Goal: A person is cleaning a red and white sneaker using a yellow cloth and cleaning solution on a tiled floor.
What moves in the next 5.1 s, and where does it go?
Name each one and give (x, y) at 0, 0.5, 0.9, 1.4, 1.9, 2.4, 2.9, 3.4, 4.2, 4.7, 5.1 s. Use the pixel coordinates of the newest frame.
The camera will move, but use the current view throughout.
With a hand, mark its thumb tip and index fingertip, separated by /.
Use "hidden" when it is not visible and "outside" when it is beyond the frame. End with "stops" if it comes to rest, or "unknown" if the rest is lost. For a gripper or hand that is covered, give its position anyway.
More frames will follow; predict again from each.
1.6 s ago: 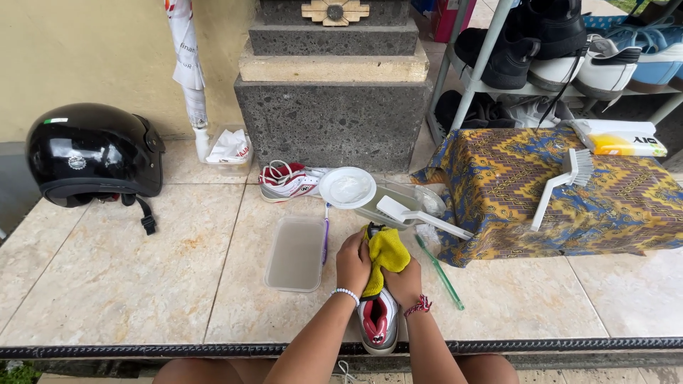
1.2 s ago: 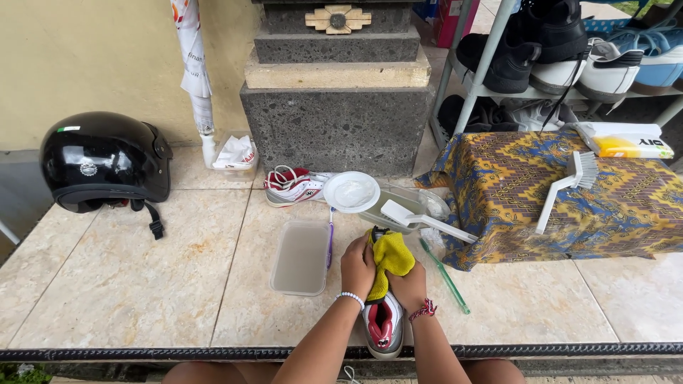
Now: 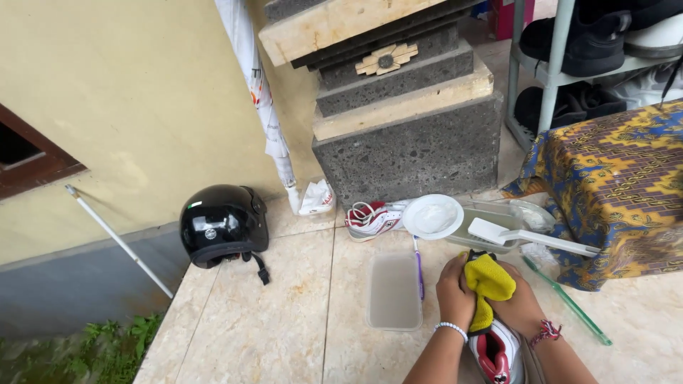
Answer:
right hand: (480, 288)/(485, 262) (474, 283)/(479, 256) (475, 283)/(479, 257) (477, 285)/(480, 256) (474, 285)/(480, 256) (475, 284)/(479, 258) (475, 283)/(478, 259) (476, 287)/(477, 262) (475, 287)/(471, 254) (469, 284)/(468, 257) (475, 291)/(473, 263)

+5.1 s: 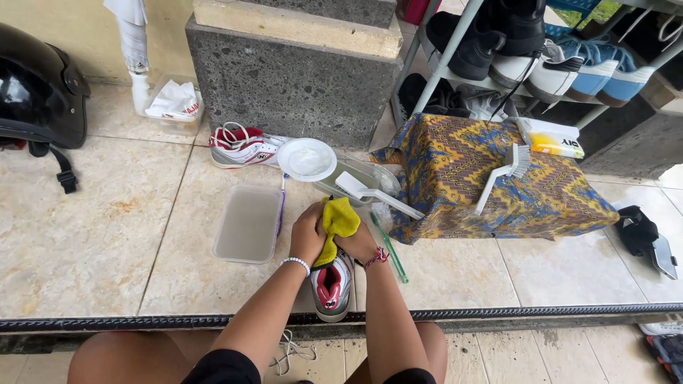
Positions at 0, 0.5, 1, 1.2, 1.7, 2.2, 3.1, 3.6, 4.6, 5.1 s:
yellow cloth: (339, 222) (336, 222) (339, 218) (340, 219) (344, 221) (343, 221) (349, 216) (342, 216) (346, 218) (333, 236)
left hand: (325, 214)/(327, 200) (322, 232)/(313, 214) (323, 209)/(320, 190) (327, 228)/(318, 209) (333, 227)/(325, 213) (328, 231)/(318, 210) (348, 227)/(327, 206) (340, 231)/(321, 219) (343, 221)/(323, 202) (314, 266)/(303, 281)
right hand: (331, 234)/(335, 210) (332, 222)/(343, 214) (327, 228)/(335, 219) (320, 229)/(328, 220) (328, 227)/(336, 218) (336, 228)/(345, 217) (338, 232)/(345, 226) (338, 220)/(344, 217) (341, 227)/(344, 221) (336, 227)/(347, 208)

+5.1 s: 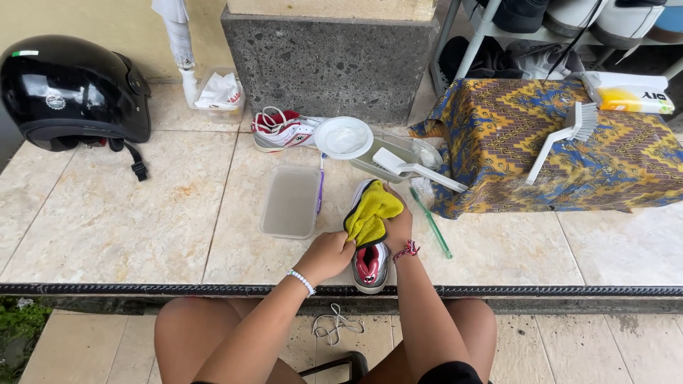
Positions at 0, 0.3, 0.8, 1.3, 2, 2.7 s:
left hand: (354, 241)/(344, 255) (353, 232)/(336, 256) (356, 209)/(345, 178) (361, 225)/(353, 195) (358, 226)/(352, 193) (352, 243)/(347, 241)
right hand: (375, 203)/(386, 184) (388, 207)/(390, 189) (391, 233)/(379, 206) (358, 193)/(360, 172) (377, 210)/(389, 193) (394, 234)/(392, 217)

